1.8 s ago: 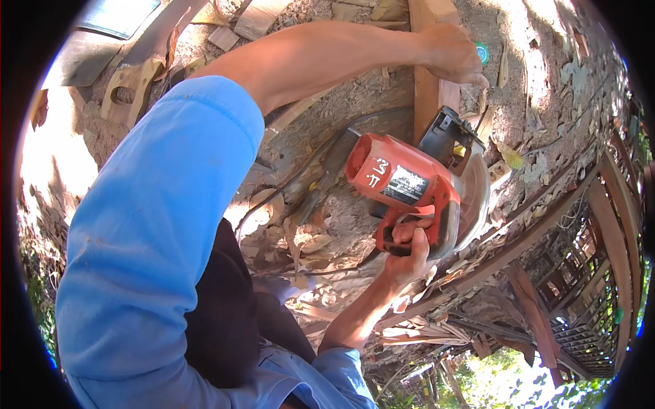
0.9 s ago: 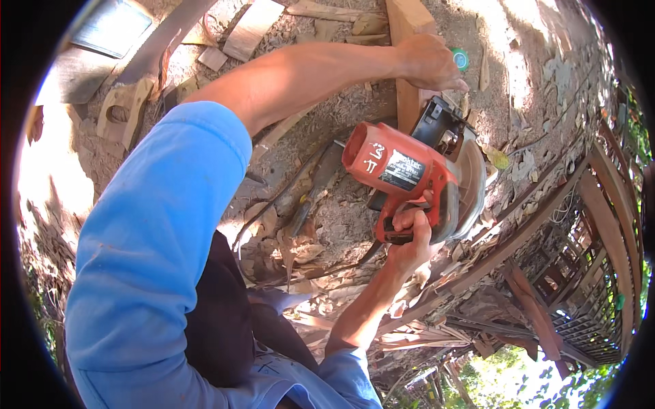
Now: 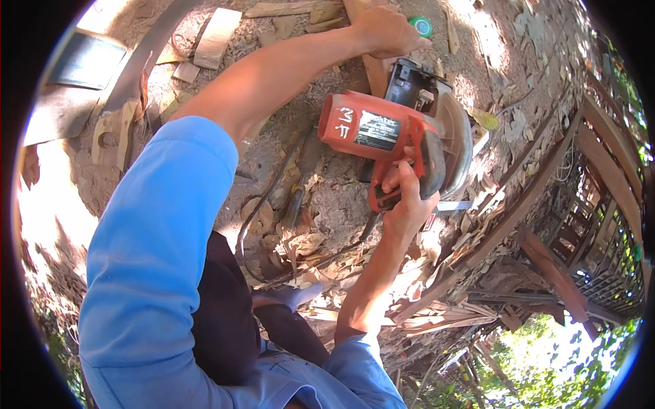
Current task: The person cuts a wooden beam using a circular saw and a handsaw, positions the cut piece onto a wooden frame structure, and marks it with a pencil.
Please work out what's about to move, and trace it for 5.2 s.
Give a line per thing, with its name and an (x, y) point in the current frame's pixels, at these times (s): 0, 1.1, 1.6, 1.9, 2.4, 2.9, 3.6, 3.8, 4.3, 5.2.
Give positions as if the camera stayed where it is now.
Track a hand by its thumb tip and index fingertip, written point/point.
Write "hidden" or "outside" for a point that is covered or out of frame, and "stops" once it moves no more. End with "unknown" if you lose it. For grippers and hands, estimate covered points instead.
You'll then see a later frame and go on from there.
red circular saw: (403, 138) (402, 287) (373, 283) stops
handsaw with wooden handle: (131, 87) (131, 87) (131, 87) (131, 87) (412, 222) (444, 274) (382, 153) (389, 163) stops
reddish wooden beam: (377, 56) (390, 80) (390, 80) (390, 80) (390, 80) (382, 83) (259, 0) (296, 8) (332, 39) (337, 55)
short wooden plank offcut: hidden hidden hidden hidden hidden hidden (328, 342) (328, 342) (328, 342) (401, 337)
left hand: (424, 47)/(405, 43) (277, 102)/(270, 65) (105, 116)/(103, 121) (76, 139)/(87, 135) (341, 107)/(341, 73) (421, 116)/(400, 99) outside outside (353, 16)/(353, 4) unknown
right hand: (401, 163)/(408, 145) (365, 278)/(373, 276) (168, 181)/(185, 171) (127, 161)/(153, 141) (364, 258)/(384, 237) (389, 317)/(396, 312) (329, 197)/(353, 185) (321, 213)/(332, 207) (332, 369)/(333, 374) (355, 339)/(362, 345)

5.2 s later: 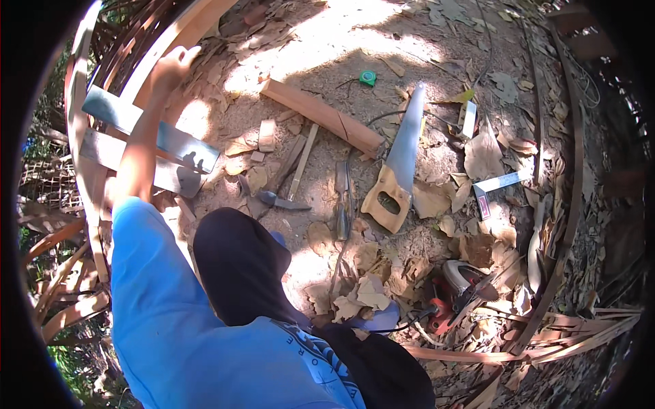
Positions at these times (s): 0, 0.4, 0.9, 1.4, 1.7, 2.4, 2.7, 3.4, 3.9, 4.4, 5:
handsaw with wooden handle: (400, 166) (400, 166) (400, 166) (400, 166) (410, 166) (426, 149) (344, 153) (324, 146) (331, 152) (334, 140) (317, 113)
reddish wooden beam: (322, 116) (317, 113) (268, 57) (278, 94) (295, 105) (299, 103) (297, 104) (301, 104) (303, 105) (298, 95) (300, 98)
short wooden plank offcut: (498, 335) (543, 257) (364, 103) (319, 137) stops
left hand: (199, 46)/(188, 51) (343, 108)/(338, 99) (257, 41)/(255, 63) (287, 77)/(280, 87) (312, 95)/(306, 99) (314, 100)/(310, 99) (305, 91)/(305, 85) (297, 81)/(268, 84) (303, 83)/(272, 104) (298, 73)/(273, 97) (298, 77)/(268, 91)
right hand: (472, 397)/(483, 403) (528, 278)/(539, 272) (352, 111)/(378, 113) (320, 158)/(339, 134) (379, 227)/(390, 208) (411, 201)/(420, 196) (343, 218)/(361, 199) (327, 194)/(337, 173) (334, 198)/(340, 179) (335, 178)/(343, 162) (322, 148)/(328, 134)

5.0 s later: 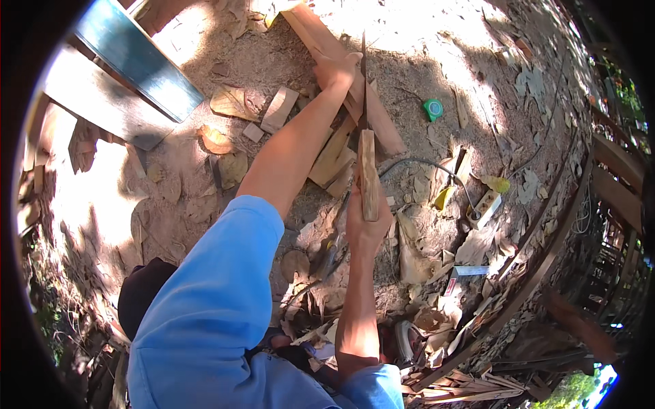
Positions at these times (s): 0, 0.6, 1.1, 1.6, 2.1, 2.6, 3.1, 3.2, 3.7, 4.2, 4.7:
handsaw with wooden handle: (366, 131) (363, 190) (360, 219) (359, 227) (359, 201) (363, 141) (365, 127) (365, 156) (364, 199) (364, 221) (361, 207)
reddish wooden beam: (346, 82) (349, 78) (353, 81) (352, 83) (345, 80) (350, 78) (351, 69) (351, 72) (344, 72) (351, 76) (354, 77)
right hand: (356, 196)/(371, 178) (351, 250)/(367, 231) (353, 276)/(363, 254) (350, 275)/(368, 252) (350, 256)/(366, 232) (356, 209)/(364, 190) (356, 195)/(370, 176) (356, 222)/(369, 203) (355, 256)/(375, 232) (360, 269)/(371, 247) (360, 259)/(366, 239)

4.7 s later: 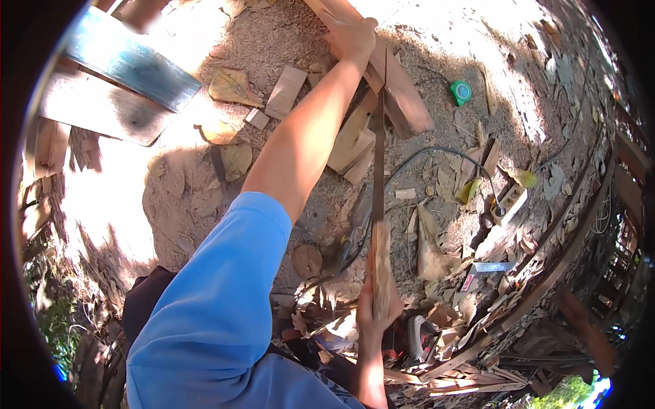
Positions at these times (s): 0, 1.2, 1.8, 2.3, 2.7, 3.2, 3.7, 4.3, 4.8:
handsaw with wooden handle: (379, 204) (382, 217) (384, 117) (385, 110) (386, 112) (387, 118) (392, 213) (391, 147) (394, 117)
reddish wooden beam: (370, 53) (370, 49) (362, 49) (361, 45) (362, 43) (361, 46) (364, 45) (372, 54) (366, 39)
right hand: (375, 261)/(382, 239) (372, 260)/(386, 240) (371, 196)/(382, 175) (371, 194)/(384, 172) (376, 189)/(394, 166) (376, 197)/(382, 185) (383, 273)/(390, 256) (382, 218)/(392, 199) (385, 192)/(402, 170)

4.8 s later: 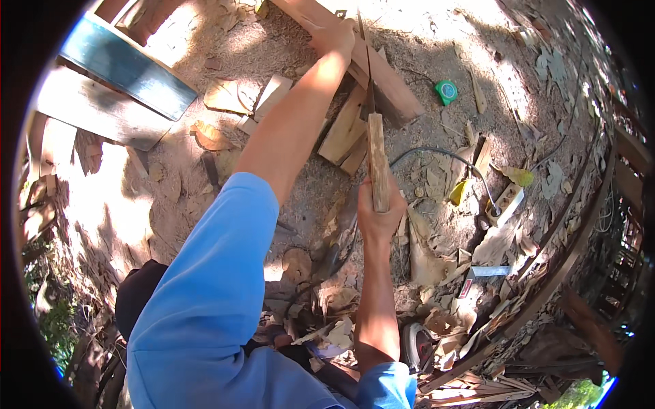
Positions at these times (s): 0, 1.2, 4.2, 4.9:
handsaw with wooden handle: (375, 117) (372, 120) (309, 55) hidden
reddish wooden beam: (350, 46) (350, 47) (151, 59) hidden
left hand: (350, 27)/(296, 23) (349, 18)/(292, 14) (104, 98)/(185, 80) unknown
right hand: (369, 191)/(386, 169) (365, 202)/(380, 177) (269, 355)/(364, 274) unknown

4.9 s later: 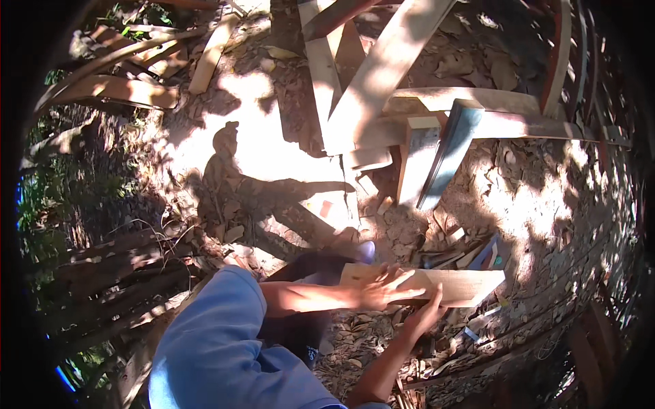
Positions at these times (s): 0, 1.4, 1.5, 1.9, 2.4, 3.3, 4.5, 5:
reddish wooden beam: (425, 286) (414, 88) (405, 88) (384, 83) (377, 74) (376, 73) (394, 102) (388, 83)
left hand: (389, 299)/(421, 284) (290, 163)/(301, 158) (288, 150)/(292, 148) (305, 101)/(316, 117) (308, 96)/(325, 113) (313, 95)/(326, 114) (314, 116)/(323, 118) (330, 69)/(339, 64)
right hand: (440, 287)/(444, 282) (421, 82)/(441, 85) (411, 82)/(429, 86) (387, 78)/(405, 83) (383, 70)/(403, 75) (381, 68)/(402, 73) (327, 102)/(340, 109) (326, 99)/(343, 106)

